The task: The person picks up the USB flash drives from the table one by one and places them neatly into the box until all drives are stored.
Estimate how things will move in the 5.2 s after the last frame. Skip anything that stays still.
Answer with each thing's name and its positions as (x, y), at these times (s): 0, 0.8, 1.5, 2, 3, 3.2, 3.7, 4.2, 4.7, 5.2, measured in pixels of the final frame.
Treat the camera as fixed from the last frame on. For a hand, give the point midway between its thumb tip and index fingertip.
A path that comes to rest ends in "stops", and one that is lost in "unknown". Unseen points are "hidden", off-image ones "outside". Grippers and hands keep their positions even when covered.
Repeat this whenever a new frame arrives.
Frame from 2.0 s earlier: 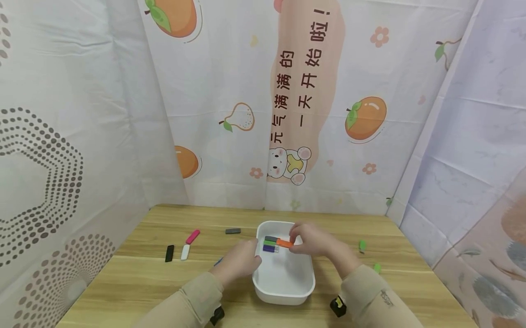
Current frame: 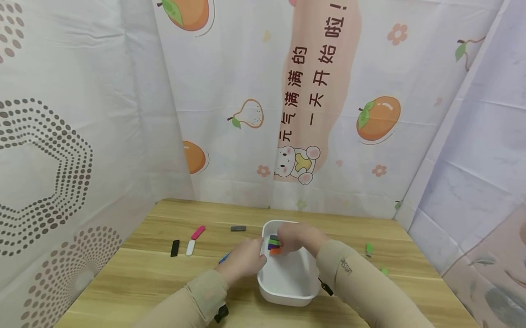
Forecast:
right hand: (280, 255) (282, 255) (281, 256) (281, 253) (283, 239) (285, 235) (291, 229) (301, 221) (318, 217) (334, 217)

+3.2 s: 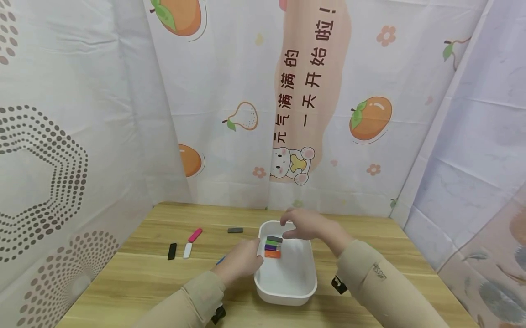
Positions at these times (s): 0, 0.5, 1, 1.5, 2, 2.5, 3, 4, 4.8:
right hand: (280, 235) (286, 229) (296, 221) (313, 216) (328, 216) (342, 220) (352, 222) (362, 232) (367, 242)

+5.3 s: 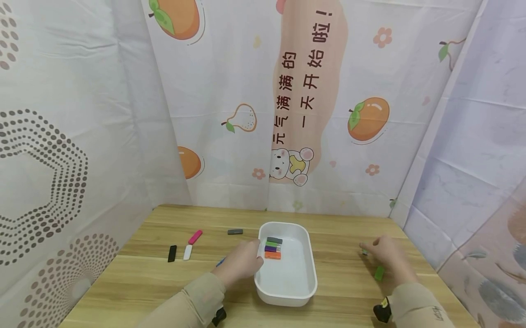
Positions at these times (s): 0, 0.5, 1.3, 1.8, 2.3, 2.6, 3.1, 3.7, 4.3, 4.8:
green USB flash drive: (365, 250) (366, 247) (366, 247) (366, 247) (366, 247) (365, 247) (366, 248) (358, 237) (347, 223) (338, 211)
right hand: (368, 251) (369, 258) (368, 259) (369, 259) (371, 260) (371, 260) (372, 260) (367, 248) (354, 234) (343, 220)

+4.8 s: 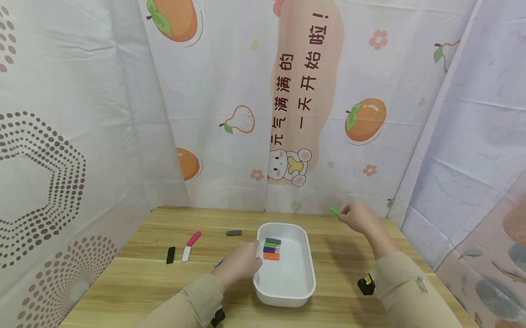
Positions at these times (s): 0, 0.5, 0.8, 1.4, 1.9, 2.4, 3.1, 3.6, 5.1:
green USB flash drive: (335, 211) (318, 211) (306, 212) (286, 219) (278, 228) (272, 239) (269, 254) (268, 259) (271, 263)
right hand: (341, 220) (324, 220) (312, 220) (292, 226) (283, 234) (278, 243) (276, 255) stops

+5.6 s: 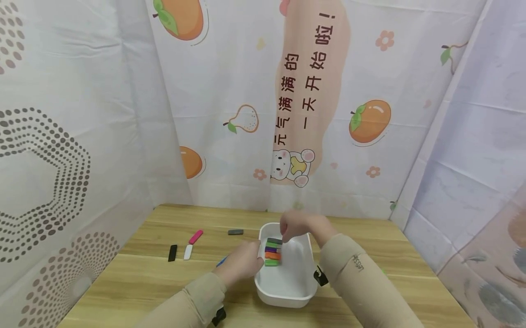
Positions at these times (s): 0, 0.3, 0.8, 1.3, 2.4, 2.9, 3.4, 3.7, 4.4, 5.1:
right hand: (281, 242) (283, 234) (294, 225) (307, 223) (348, 228) (363, 239) (375, 252) (379, 256) (379, 268) (381, 275)

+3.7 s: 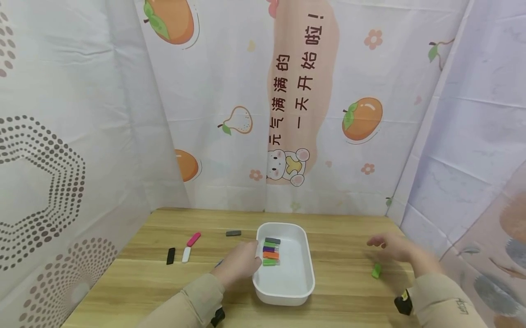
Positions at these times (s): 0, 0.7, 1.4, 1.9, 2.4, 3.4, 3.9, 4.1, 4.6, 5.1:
green USB flash drive: (376, 271) (376, 271) (372, 267) (370, 266) (369, 265) (364, 253) (354, 238) (349, 232) (341, 223) (329, 219)
right hand: (375, 252) (375, 263) (377, 270) (377, 270) (377, 271) (372, 259) (359, 244) (354, 238) (346, 228) (333, 225)

